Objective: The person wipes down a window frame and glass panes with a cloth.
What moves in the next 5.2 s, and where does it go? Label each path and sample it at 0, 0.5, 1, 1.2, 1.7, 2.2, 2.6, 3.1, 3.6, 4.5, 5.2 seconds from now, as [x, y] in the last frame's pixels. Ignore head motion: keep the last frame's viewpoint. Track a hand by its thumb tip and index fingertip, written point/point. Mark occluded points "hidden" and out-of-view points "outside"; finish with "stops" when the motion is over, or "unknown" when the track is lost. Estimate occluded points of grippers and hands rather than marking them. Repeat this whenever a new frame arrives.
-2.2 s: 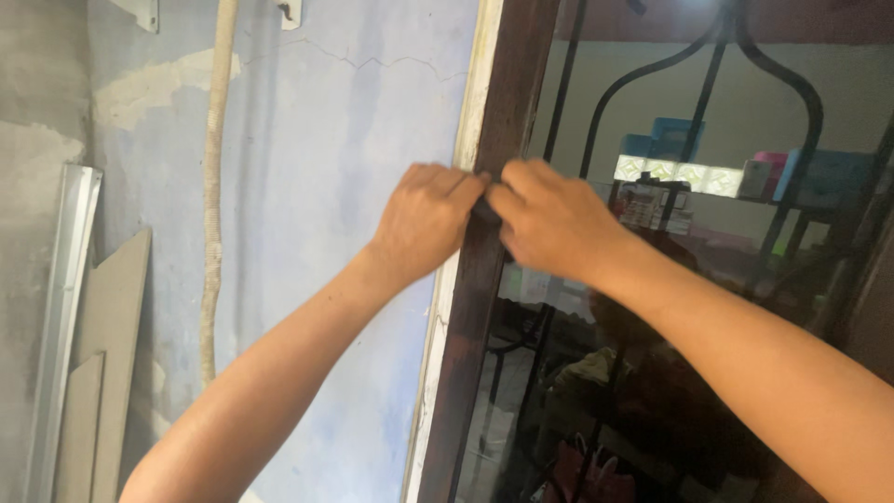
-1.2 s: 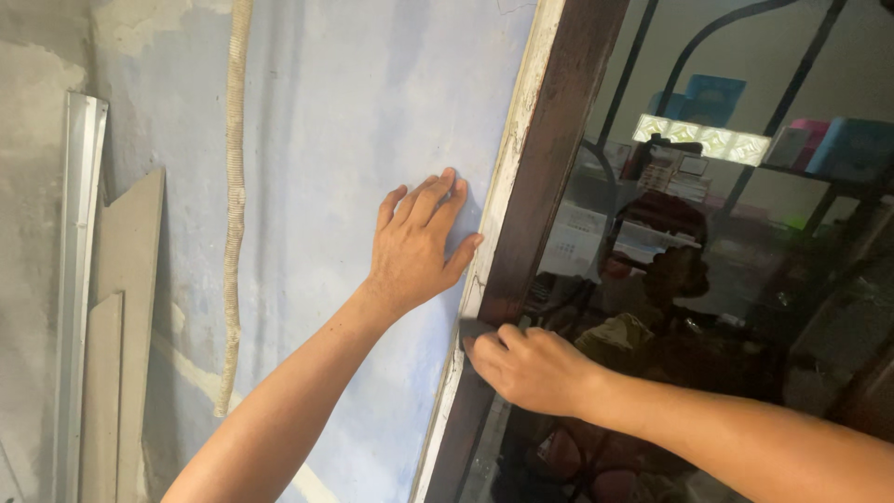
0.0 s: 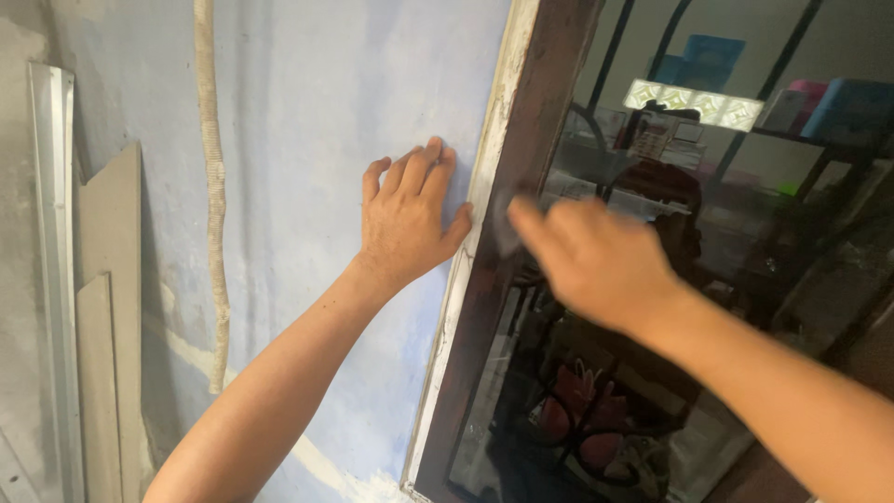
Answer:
dark gray cloth: [510, 224] outside outside outside outside [494, 226] [457, 373] [838, 138] [603, 302] hidden [846, 35]
left hand: [462, 208]/[447, 153] [488, 108]/[511, 16] [496, 55]/outside [496, 52]/outside [498, 46]/outside [474, 148]/[468, 95] [477, 173]/[475, 118] [517, 170]/[505, 102] [550, 87]/[561, 33] [551, 94]/[562, 37] [579, 40]/outside
right hand: [554, 241]/[524, 207] outside outside outside outside [507, 260]/[502, 241] [464, 400]/[458, 371] [831, 204]/[859, 131] [628, 318]/[602, 275] [654, 180]/[697, 114] [755, 97]/outside

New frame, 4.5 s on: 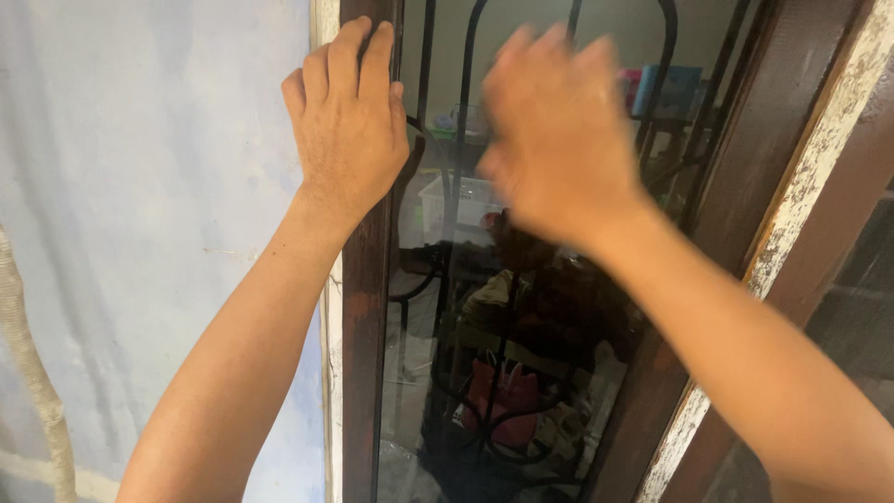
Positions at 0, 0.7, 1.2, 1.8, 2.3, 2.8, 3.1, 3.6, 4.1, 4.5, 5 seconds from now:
dark gray cloth: hidden [628, 2] outside outside outside outside outside outside outside [546, 80] [411, 227]
left hand: [391, 94]/[380, 34] [403, 35]/outside outside outside outside outside outside [399, 7]/outside [389, 11]/outside [391, 15]/outside [369, 64]/[360, 1]
right hand: [510, 162]/[531, 92] [572, 69]/outside unknown

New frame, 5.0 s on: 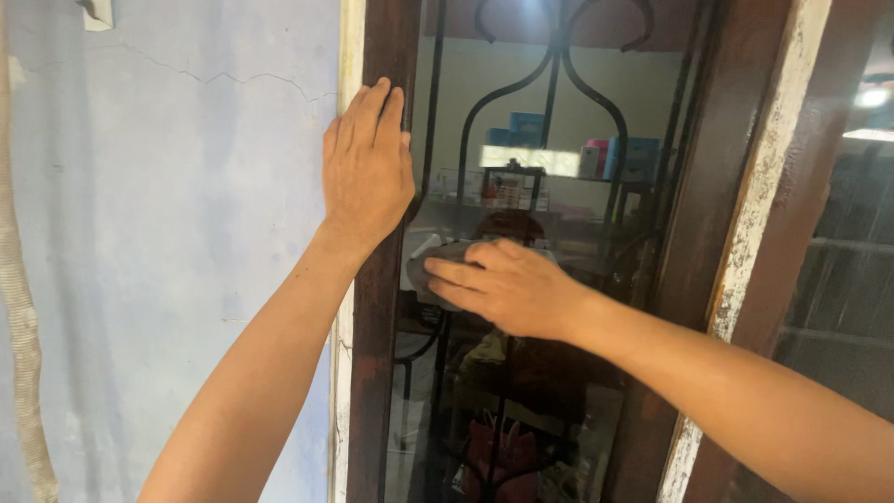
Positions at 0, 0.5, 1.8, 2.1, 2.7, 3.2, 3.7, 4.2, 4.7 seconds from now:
dark gray cloth: [437, 271] [470, 300] [547, 361] [529, 423] [496, 436] [455, 476] [447, 354] [446, 366] [452, 500]
left hand: [398, 139]/[393, 94] [405, 172]/[395, 127] [399, 272]/[395, 233] [403, 336]/[395, 299] [404, 367]/[398, 336] [394, 381]/[399, 348] [390, 394]/[400, 355] [388, 416]/[401, 371] outside/[448, 498]
right hand: [471, 270]/[428, 262] [520, 312]/[503, 305] [579, 404]/[556, 371] [567, 447]/[541, 420] [517, 452]/[498, 429] [479, 491]/[448, 463] [452, 389]/[439, 365] [461, 411]/[442, 387] outside

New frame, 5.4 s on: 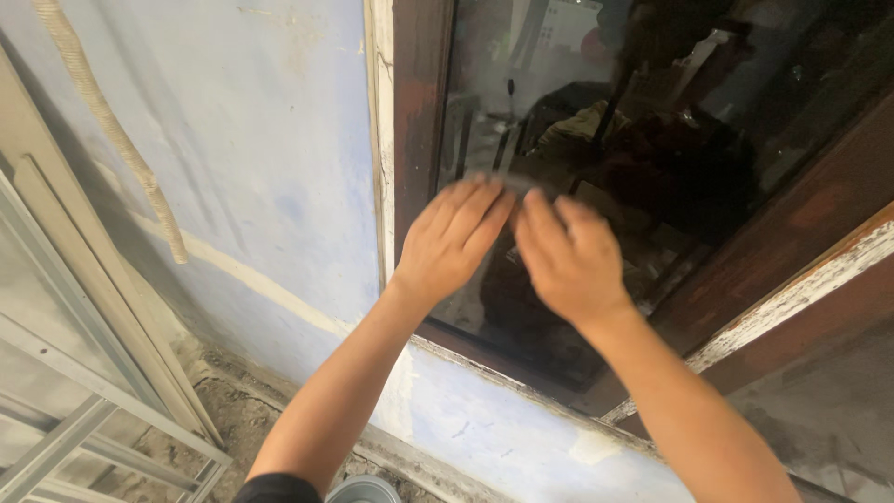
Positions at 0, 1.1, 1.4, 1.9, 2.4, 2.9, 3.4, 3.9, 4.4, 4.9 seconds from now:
dark gray cloth: [511, 189] [561, 184] outside [578, 249] [531, 366] [619, 252] [579, 311] [550, 353] [594, 312] outside
left hand: [488, 229]/[503, 198] [529, 226]/[550, 194] [659, 10]/outside [557, 270]/[578, 252] [519, 362]/[513, 366] [591, 274]/[620, 248] [746, 53]/[794, 15] [537, 348]/[542, 344] [568, 321]/[579, 307] [777, 25]/outside
right hand: [524, 240]/[519, 221] [582, 243]/[575, 211] [744, 32]/outside [589, 296]/[590, 272] [546, 383]/[547, 379] [635, 295]/[635, 272] [859, 99]/[838, 71] [565, 366]/[572, 361] [601, 348]/[605, 329] [860, 37]/outside

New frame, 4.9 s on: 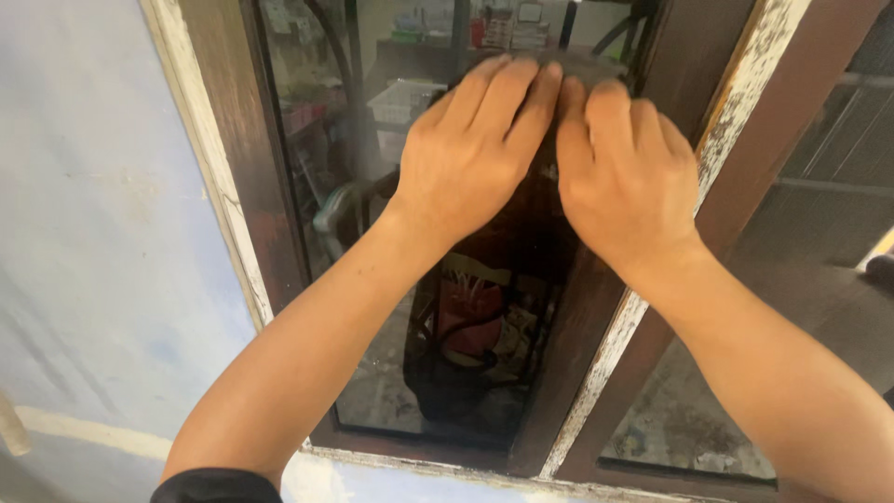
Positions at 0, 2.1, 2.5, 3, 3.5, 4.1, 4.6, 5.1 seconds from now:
dark gray cloth: [573, 68] hidden hidden [369, 371] [383, 372] [370, 368] [471, 183] [491, 156]
left hand: [525, 111]/[545, 69] [231, 114]/[202, 48] [225, 195]/[222, 142] [275, 304]/[270, 260] [293, 322]/[290, 284] [301, 333]/[300, 293] [322, 335]/[304, 301] [296, 249]/[269, 201]

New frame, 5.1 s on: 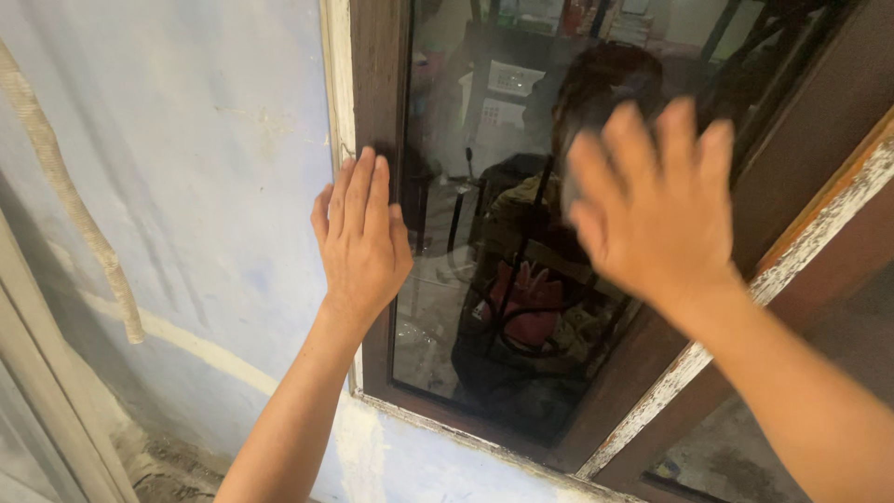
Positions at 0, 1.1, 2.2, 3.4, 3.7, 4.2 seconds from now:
dark gray cloth: [594, 147] hidden [445, 384] [468, 404] [469, 400] [483, 400]
left hand: [389, 208]/[376, 158] [361, 127]/[363, 63] [410, 366]/[417, 357] [466, 385]/[440, 373] [456, 382]/[439, 375] [467, 364]/[455, 359]

